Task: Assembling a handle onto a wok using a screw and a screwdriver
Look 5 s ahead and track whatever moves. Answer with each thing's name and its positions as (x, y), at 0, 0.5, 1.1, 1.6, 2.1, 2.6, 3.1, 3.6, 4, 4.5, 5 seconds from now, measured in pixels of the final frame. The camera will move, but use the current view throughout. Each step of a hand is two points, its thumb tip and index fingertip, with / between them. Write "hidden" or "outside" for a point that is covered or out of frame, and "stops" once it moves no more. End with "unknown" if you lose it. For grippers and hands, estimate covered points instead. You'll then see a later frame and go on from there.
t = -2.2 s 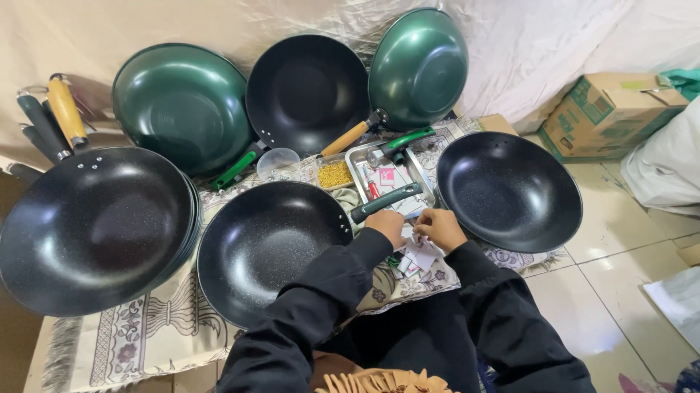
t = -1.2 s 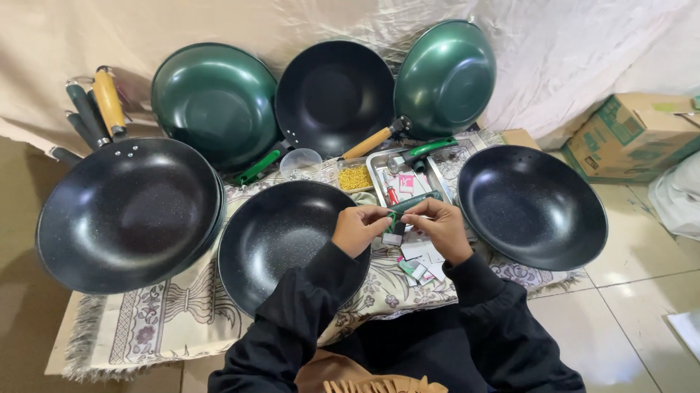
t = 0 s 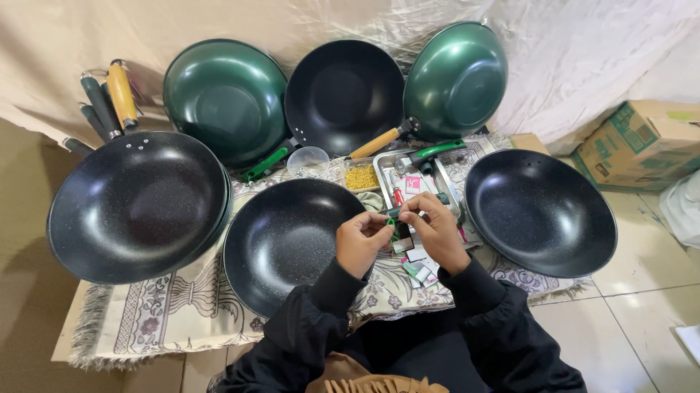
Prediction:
right hand: (401, 212)/(400, 215) (397, 213)/(397, 217) (404, 210)/(407, 208) (393, 220)/(394, 208) (393, 223)/(389, 211) (394, 223)/(389, 214) (395, 224)/(389, 217) (393, 224)/(389, 220) stops

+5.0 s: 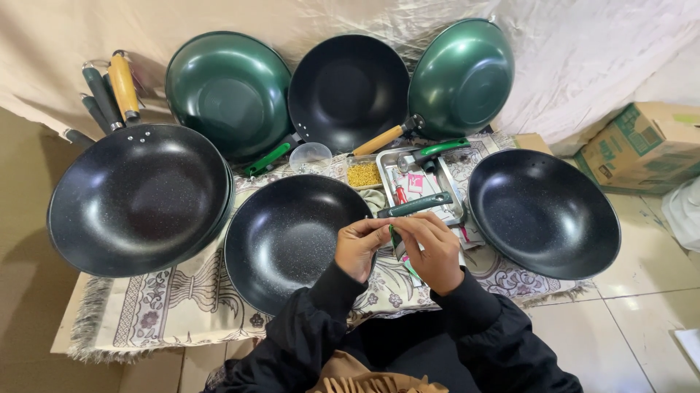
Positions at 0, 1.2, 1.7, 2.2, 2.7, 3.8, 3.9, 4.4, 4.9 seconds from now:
small green and black paper tag with string: (398, 241) (397, 240) (395, 237) (393, 237) (393, 238) (405, 231) (407, 230) (412, 230) (421, 227)
left hand: (393, 227)/(389, 220) (392, 220)/(392, 228) (380, 212)/(382, 220) (381, 213)/(384, 222) (382, 214)/(383, 224) (370, 208)/(375, 216) (377, 209)/(380, 217) (408, 203)/(403, 210) (418, 202)/(414, 209)
right hand: (397, 223)/(389, 222) (399, 221)/(395, 212) (398, 224)/(395, 216) (403, 220)/(391, 210) (396, 224)/(393, 222) (406, 224)/(405, 214) (405, 219)/(403, 212) (408, 219)/(405, 211) (420, 217)/(417, 207)

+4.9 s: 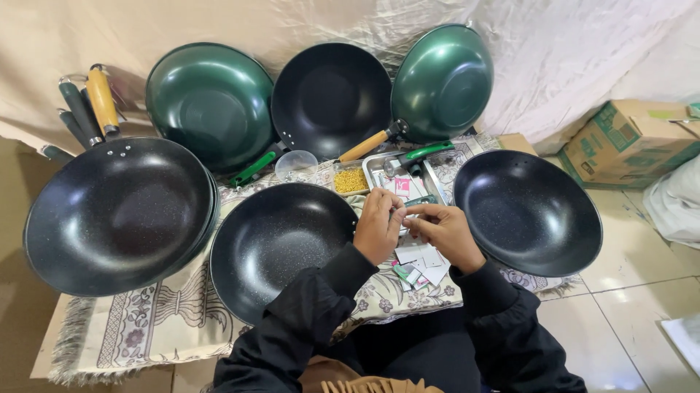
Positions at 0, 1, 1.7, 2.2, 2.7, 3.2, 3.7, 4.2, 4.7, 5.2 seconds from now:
black wok with dark green handle: (288, 254) (283, 259) (279, 274) stops
small green and black paper tag with string: (407, 230) (430, 227) (406, 214) (407, 216) (408, 214) (412, 215) (412, 215) (418, 213) (415, 207) (411, 216)
left hand: (403, 206)/(399, 213) (387, 224)/(368, 223) (376, 219)/(359, 218) (401, 205)/(402, 189) (399, 203)/(403, 192) (411, 202)/(411, 199) (399, 186)/(395, 188) (393, 187)/(389, 190) (401, 197)/(397, 198) (409, 200)/(404, 201)
right hand: (405, 221)/(402, 211) (425, 214)/(427, 211) (407, 206)/(407, 203) (407, 204)/(410, 202) (410, 201)/(410, 201) (412, 204)/(410, 202) (416, 205)/(415, 200) (422, 200)/(426, 194) (430, 190)/(434, 188) (408, 203)/(410, 199)

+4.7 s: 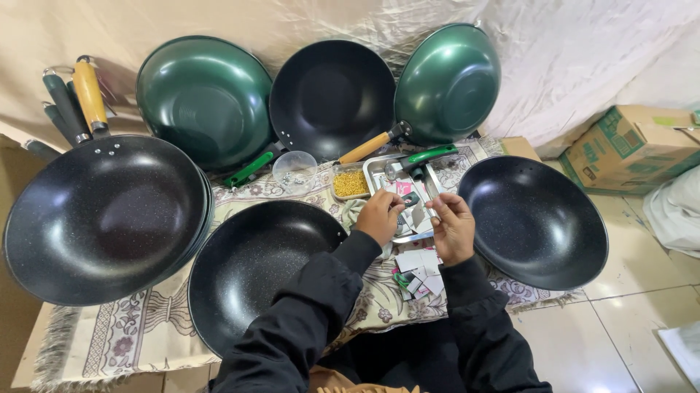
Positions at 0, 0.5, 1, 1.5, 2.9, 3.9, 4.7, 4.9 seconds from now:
small green and black paper tag with string: (419, 216) (414, 225) (412, 227) (406, 228) hidden hidden (414, 223) (413, 222)
right hand: (435, 199)/(439, 197) (412, 212)/(413, 208) (409, 214)/(411, 211) (406, 207)/(409, 207) (413, 208)/(413, 209) (410, 209)/(410, 205) (414, 210)/(424, 200) (412, 206)/(422, 198)

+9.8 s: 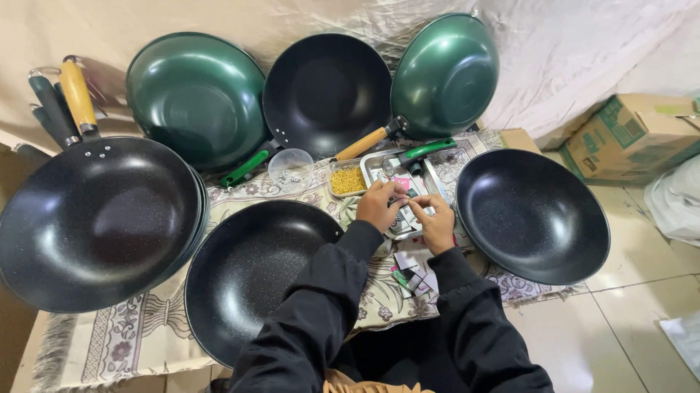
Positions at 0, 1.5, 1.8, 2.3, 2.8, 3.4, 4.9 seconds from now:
right hand: (410, 202)/(412, 200) (409, 202)/(411, 200) (409, 202)/(411, 200) (410, 201)/(412, 200) (411, 201)/(413, 200) (412, 202)/(410, 202) (407, 216)/(402, 207)

